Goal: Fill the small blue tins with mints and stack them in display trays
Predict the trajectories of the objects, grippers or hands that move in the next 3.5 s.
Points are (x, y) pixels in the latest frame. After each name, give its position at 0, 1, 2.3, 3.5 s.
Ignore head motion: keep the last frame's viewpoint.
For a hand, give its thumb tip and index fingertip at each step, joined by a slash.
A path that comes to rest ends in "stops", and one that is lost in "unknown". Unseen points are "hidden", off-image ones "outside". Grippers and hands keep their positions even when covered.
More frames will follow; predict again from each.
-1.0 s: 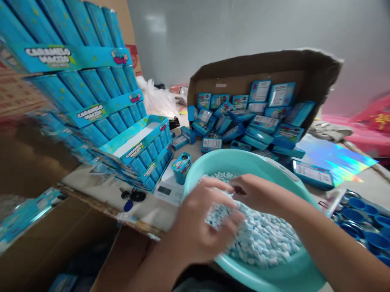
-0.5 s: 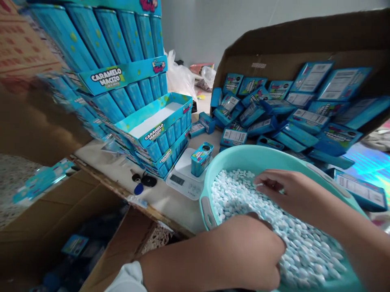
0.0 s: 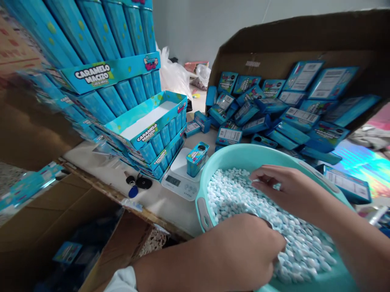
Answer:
small blue mint tin: (197, 159) (225, 163) (192, 159) (192, 159)
left hand: (275, 256)/(270, 257) (211, 167)/(233, 151) (275, 267)/(277, 262) (278, 267)/(286, 261)
right hand: (251, 181)/(250, 184) (248, 171)/(236, 165) (249, 211)/(248, 212) (251, 207)/(258, 207)

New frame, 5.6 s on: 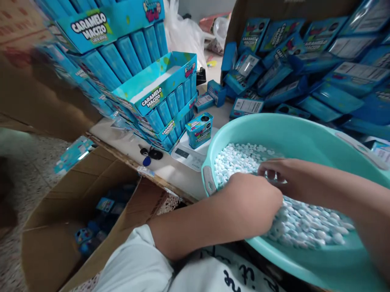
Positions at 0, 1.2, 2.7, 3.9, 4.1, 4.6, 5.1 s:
small blue mint tin: (199, 131) (199, 131) (199, 131) (155, 23) outside (172, 31) (172, 35)
left hand: (264, 208)/(263, 209) (231, 141)/(240, 140) (137, 121)/(133, 108) (175, 19)/outside unknown
right hand: (264, 183)/(259, 180) (268, 183)/(262, 180) (262, 184)/(263, 183) (239, 129)/(236, 80) (162, 65)/outside (162, 29)/(164, 30) unknown

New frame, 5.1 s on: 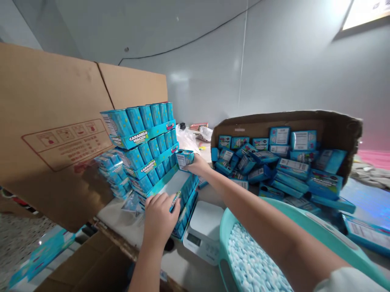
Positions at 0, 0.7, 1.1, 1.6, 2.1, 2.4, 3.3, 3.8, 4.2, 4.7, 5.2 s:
small blue mint tin: (240, 185) (239, 186) (263, 191) (311, 244) (264, 211) (267, 221) (264, 212) (261, 213) (260, 210) (260, 211) (260, 219)
handful of pale blue mints: hidden hidden hidden hidden hidden hidden hidden hidden hidden (256, 249) (287, 232)
left hand: (177, 198)/(178, 198) (211, 282)/(221, 284) (241, 240)/(224, 216) (303, 259)/(277, 200) (268, 206)/(255, 194) (269, 230)/(257, 208) (270, 223)/(256, 206) (268, 224)/(253, 206) (266, 222)/(253, 204) (266, 221)/(255, 203) (266, 233)/(260, 213)

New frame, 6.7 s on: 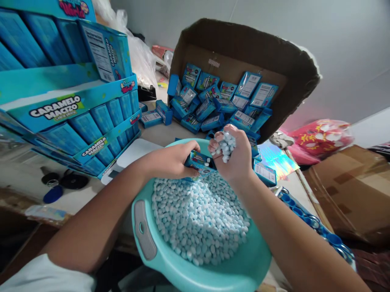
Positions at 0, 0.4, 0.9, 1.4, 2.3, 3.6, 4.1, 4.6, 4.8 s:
small blue mint tin: (201, 162) (201, 161) (200, 160) (200, 158) (201, 158) (195, 146) (195, 147) (196, 144) (197, 148)
left hand: (200, 175)/(200, 157) (200, 174)/(201, 156) (200, 172)/(201, 154) (200, 171)/(201, 152) (200, 169)/(201, 151) (201, 157)/(195, 140) stops
right hand: (228, 125)/(228, 133) (231, 124)/(227, 132) (234, 123)/(227, 131) (235, 121)/(221, 127) (248, 120)/(220, 128) (208, 141)/(205, 142) (206, 139)/(208, 145) (209, 140)/(212, 131) (206, 140)/(208, 131)

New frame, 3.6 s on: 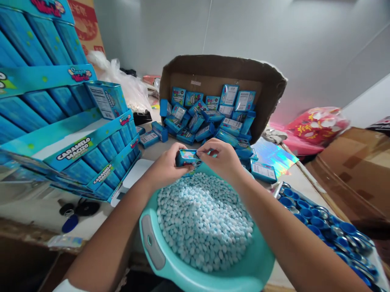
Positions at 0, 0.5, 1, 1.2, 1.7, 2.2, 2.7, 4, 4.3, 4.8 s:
small blue mint tin: (188, 158) (189, 159) (188, 157) (190, 160) (179, 148) (186, 155) (190, 158) (194, 167) (193, 164) (192, 161)
left hand: (195, 167)/(188, 153) (195, 168)/(188, 153) (196, 167)/(188, 153) (196, 169)/(189, 154) (185, 147)/(173, 137) (192, 159)/(183, 145) (194, 165)/(187, 151) (196, 181)/(193, 162) (197, 177)/(191, 159) (197, 172)/(189, 157)
right hand: (199, 152)/(196, 154) (195, 151)/(199, 156) (198, 152)/(201, 143) (196, 152)/(199, 143) (174, 200)/(177, 181) (184, 243)/(168, 188) (184, 227)/(173, 211) (206, 141)/(209, 146) (209, 140)/(211, 148) (205, 143)/(200, 150)

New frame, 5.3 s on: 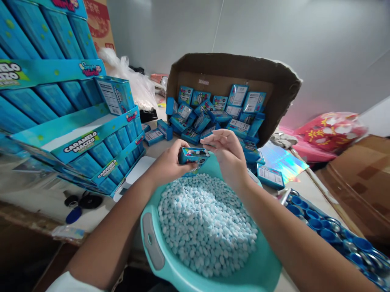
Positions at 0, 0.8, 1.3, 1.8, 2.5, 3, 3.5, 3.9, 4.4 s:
small blue mint tin: (194, 156) (195, 159) (193, 156) (186, 150) (190, 154) (192, 155) (193, 158) (193, 159) (192, 156)
left hand: (198, 165)/(189, 151) (199, 168)/(192, 153) (199, 165)/(191, 150) (193, 150)/(181, 137) (197, 157)/(186, 143) (198, 161)/(189, 147) (198, 163)/(190, 148) (198, 163)/(190, 149) (197, 166)/(190, 148)
right hand: (215, 152)/(216, 135) (207, 146)/(203, 138) (203, 147)/(201, 141) (195, 176)/(199, 152) (182, 209)/(190, 187) (179, 217)/(186, 205) (168, 212)/(173, 206) (165, 195)/(166, 209) (203, 275)/(178, 215)

